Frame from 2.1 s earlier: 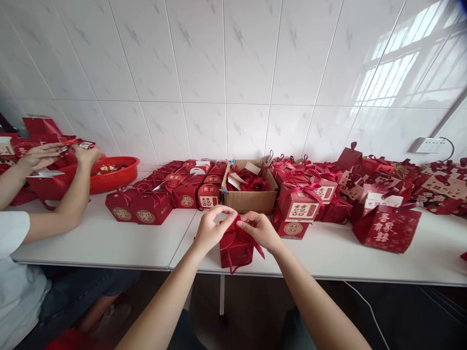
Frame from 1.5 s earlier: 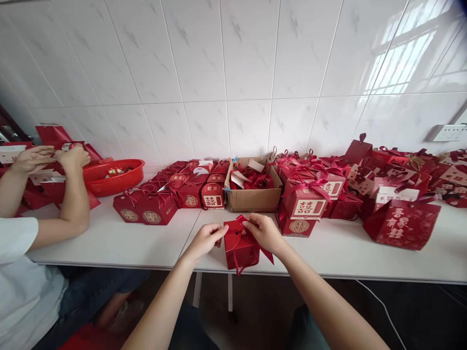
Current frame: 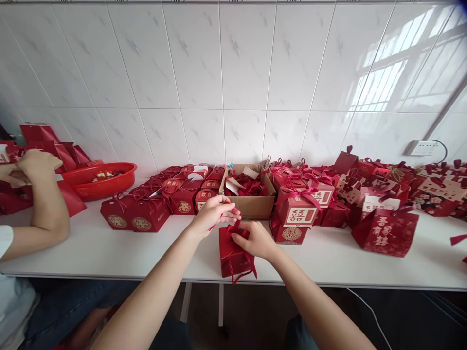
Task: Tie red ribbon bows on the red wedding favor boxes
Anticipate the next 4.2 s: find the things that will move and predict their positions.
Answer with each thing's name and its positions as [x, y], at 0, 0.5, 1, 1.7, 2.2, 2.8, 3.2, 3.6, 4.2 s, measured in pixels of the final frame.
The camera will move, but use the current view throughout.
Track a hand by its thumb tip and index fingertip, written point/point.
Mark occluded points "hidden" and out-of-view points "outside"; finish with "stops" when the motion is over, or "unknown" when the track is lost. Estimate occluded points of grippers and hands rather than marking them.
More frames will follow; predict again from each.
left hand: [238, 203]/[233, 207] [229, 228]/[227, 231] [231, 234]/[230, 232] [229, 234]/[235, 235] [231, 232]/[231, 224] [231, 238]/[237, 236] [229, 238]/[237, 238] [227, 237]/[230, 236] [225, 245]/[228, 240]
right hand: [234, 236]/[235, 243] [235, 230]/[235, 232] [235, 234]/[232, 234] [239, 233]/[237, 238] [235, 233]/[238, 245] [247, 239]/[245, 238] [239, 234]/[238, 226] [245, 236]/[229, 243] [243, 241]/[228, 248]

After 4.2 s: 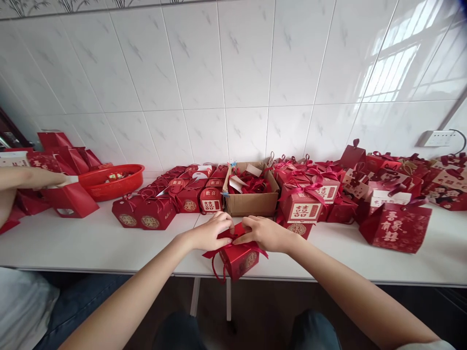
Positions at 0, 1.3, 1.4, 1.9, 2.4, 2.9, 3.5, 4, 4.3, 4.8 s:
left hand: [229, 241]/[232, 236] [237, 230]/[230, 238] [238, 231]/[230, 237] [241, 231]/[241, 227] [242, 233]/[236, 233] [241, 232]/[234, 233] [243, 236]/[232, 237] stops
right hand: [246, 237]/[232, 244] [248, 238]/[228, 241] [249, 239]/[230, 242] [250, 239]/[233, 247] [245, 228]/[248, 225] [244, 235]/[254, 236] [247, 230]/[253, 232] [248, 232]/[253, 225] [246, 233]/[248, 224] [250, 230]/[254, 225]

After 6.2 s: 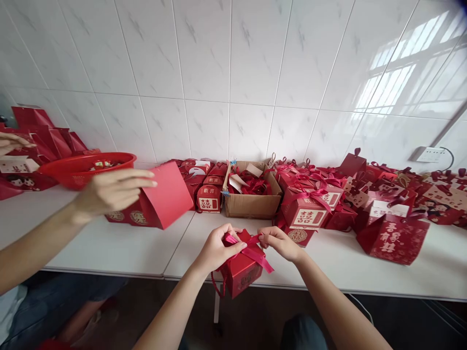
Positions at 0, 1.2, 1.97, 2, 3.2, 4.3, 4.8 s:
red hexagonal favor box with ribbon bow: [242, 269] [240, 270] [238, 271] [238, 272] [368, 235] [329, 238] [329, 238]
white printed folded wedding card: [236, 182] [236, 182] [236, 182] [236, 182] [236, 182] hidden [245, 172]
left hand: [245, 243]/[235, 243] [239, 222]/[241, 235] [236, 224]/[234, 233] [236, 224]/[233, 233] [231, 281]/[237, 259] [227, 283]/[236, 265] unknown
right hand: [259, 236]/[267, 248] [241, 247]/[242, 248] [241, 253]/[244, 254] [240, 253]/[244, 254] [337, 242]/[403, 244] unknown

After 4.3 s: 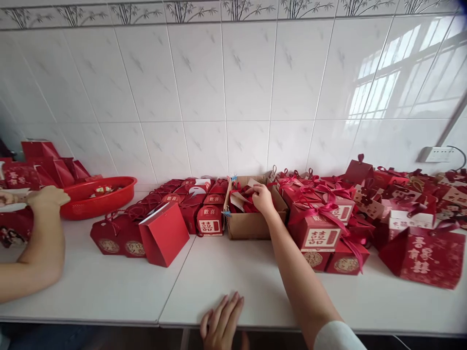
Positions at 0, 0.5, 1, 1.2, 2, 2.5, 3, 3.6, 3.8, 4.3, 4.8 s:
red tapered favor box: [165, 234] [165, 234] [167, 233] [176, 241] [227, 273] [229, 271] [228, 275] stops
white printed folded wedding card: hidden [248, 189] [297, 178] [315, 181] [221, 229] [232, 224] [234, 232] [230, 262] stops

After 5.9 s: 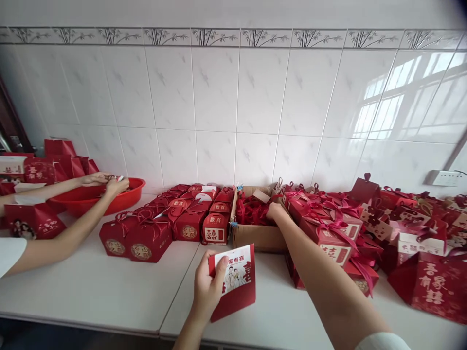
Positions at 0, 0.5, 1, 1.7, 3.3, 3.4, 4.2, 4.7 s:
red tapered favor box: [233, 284] [233, 282] [234, 284] hidden hidden hidden [269, 336] [268, 331]
white printed folded wedding card: [235, 269] [235, 270] [236, 270] hidden hidden hidden [271, 318] [268, 312]
short red ribbon: hidden hidden [268, 204] outside outside outside outside [283, 318]

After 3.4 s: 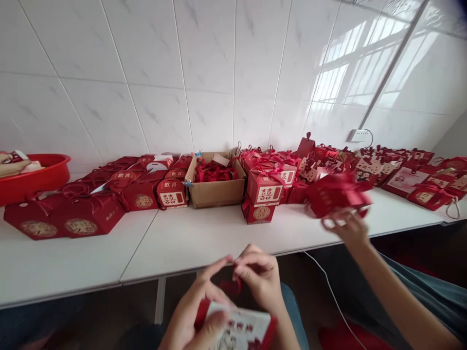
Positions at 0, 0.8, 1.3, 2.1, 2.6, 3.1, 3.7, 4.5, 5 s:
red tapered favor box: hidden [206, 253] [208, 252] [208, 253] [217, 276] [236, 258] [214, 292] [227, 284] [225, 283]
white printed folded wedding card: hidden [209, 243] [208, 240] [207, 242] [222, 269] [236, 256] [212, 298] [225, 287] [222, 285]
short red ribbon: [232, 286] [238, 301] [218, 240] [208, 239] [227, 282] [234, 275] [167, 319] [198, 317] [198, 318]
right hand: [240, 266]/[242, 262] [230, 284]/[226, 282] [216, 240]/[219, 237] [208, 235]/[211, 231] [228, 273]/[240, 265] [239, 259]/[250, 260] [210, 326]/[225, 311] [218, 316]/[234, 303] [215, 312]/[233, 301]

